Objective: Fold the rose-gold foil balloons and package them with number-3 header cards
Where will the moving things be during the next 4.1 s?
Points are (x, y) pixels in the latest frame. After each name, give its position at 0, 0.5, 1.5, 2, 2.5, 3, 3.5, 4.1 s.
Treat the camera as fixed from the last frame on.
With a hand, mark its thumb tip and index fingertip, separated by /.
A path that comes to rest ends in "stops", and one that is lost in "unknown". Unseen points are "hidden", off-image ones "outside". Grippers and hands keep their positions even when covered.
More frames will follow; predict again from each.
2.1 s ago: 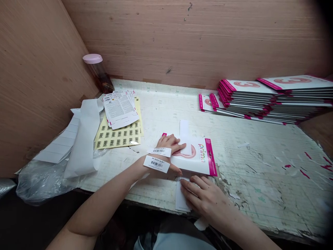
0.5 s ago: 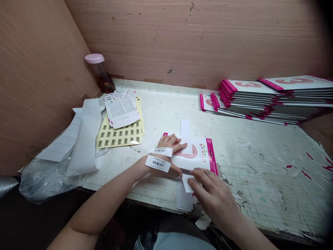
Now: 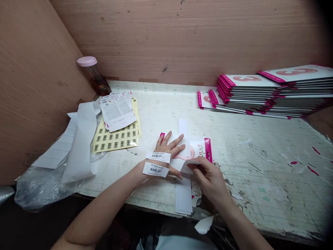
white paper band strip: (187, 167) (186, 159) (186, 157) (184, 146) (183, 146) (185, 165) stops
white barcode sticker: (156, 169) (157, 170) (158, 170) (158, 166) (171, 160) (186, 153) stops
left hand: (183, 181)/(185, 146) (186, 177)/(187, 151) (188, 164)/(189, 140) (178, 151)/(177, 147) (184, 163)/(187, 145) (183, 158)/(187, 136) (182, 159)/(183, 136) (186, 160)/(181, 136)
right hand: (192, 165)/(187, 165) (187, 156)/(185, 157) (183, 149)/(186, 154) unknown

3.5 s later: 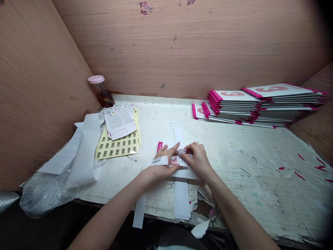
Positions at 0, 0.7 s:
right hand: (181, 153)/(185, 152) (185, 152)/(180, 144)

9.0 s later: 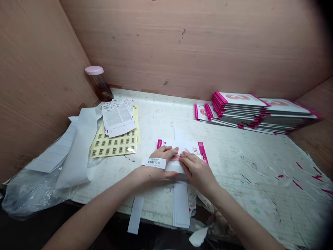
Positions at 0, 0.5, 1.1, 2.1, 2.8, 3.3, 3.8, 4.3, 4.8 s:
white paper band strip: (180, 154) (180, 192) (180, 191) (183, 167) (181, 164) (183, 165) (182, 167) (180, 168) hidden
white barcode sticker: (154, 162) (155, 162) (156, 162) (153, 162) (154, 161) (158, 157) stops
left hand: (177, 177)/(179, 153) (178, 177)/(180, 157) (178, 177)/(179, 157) (176, 167)/(179, 160) (175, 168)/(179, 147) (182, 172)/(183, 142) (181, 165)/(181, 145) (183, 166)/(179, 136) unknown
right hand: (182, 164)/(178, 166) (186, 213)/(183, 211) (185, 199)/(174, 191) (186, 159)/(185, 163) (180, 154)/(181, 156) (181, 154)/(181, 156) (180, 153)/(182, 155) (181, 145)/(182, 144) (152, 153)/(154, 155)

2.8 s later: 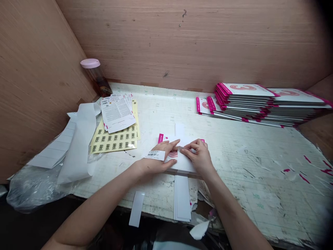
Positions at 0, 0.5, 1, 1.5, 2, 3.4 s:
white barcode sticker: (155, 155) (158, 151) (160, 151) (161, 151) (159, 151) (182, 150)
left hand: (176, 162)/(180, 141) (183, 166)/(184, 135) (182, 159)/(182, 139) (184, 160)/(179, 129) unknown
right hand: (181, 148)/(182, 150) (181, 148)/(182, 150) (181, 147)/(183, 149) (182, 139)/(183, 138) (152, 148)/(153, 149) (180, 139)/(189, 136)

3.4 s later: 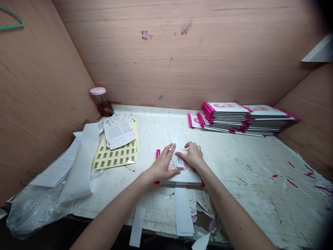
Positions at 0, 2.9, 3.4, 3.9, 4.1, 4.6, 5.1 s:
bundle of pink and white number-3 balloon packets: (225, 108) (235, 104) (236, 103) (229, 114) (210, 140) (204, 143) (211, 144)
right hand: (176, 152)/(185, 148) (231, 107)/(228, 109) (230, 102)/(225, 105) (219, 120)/(216, 127) (208, 141)/(204, 147) (213, 147)/(218, 145) (215, 145)/(221, 141)

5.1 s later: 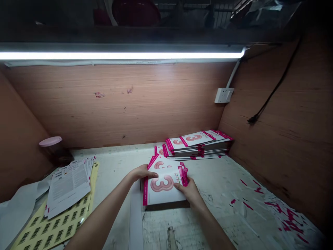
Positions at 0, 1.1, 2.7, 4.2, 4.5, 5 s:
bundle of pink and white number-3 balloon packets: (164, 184) (196, 224) (138, 226) (140, 222) stops
white paper band strip: (136, 221) (136, 221) (136, 221) (140, 188) (139, 189) (137, 188)
left hand: (160, 178)/(156, 172) (175, 229)/(172, 204) outside/(138, 214) outside/(140, 207) unknown
right hand: (174, 181)/(182, 174) (206, 237)/(222, 204) unknown

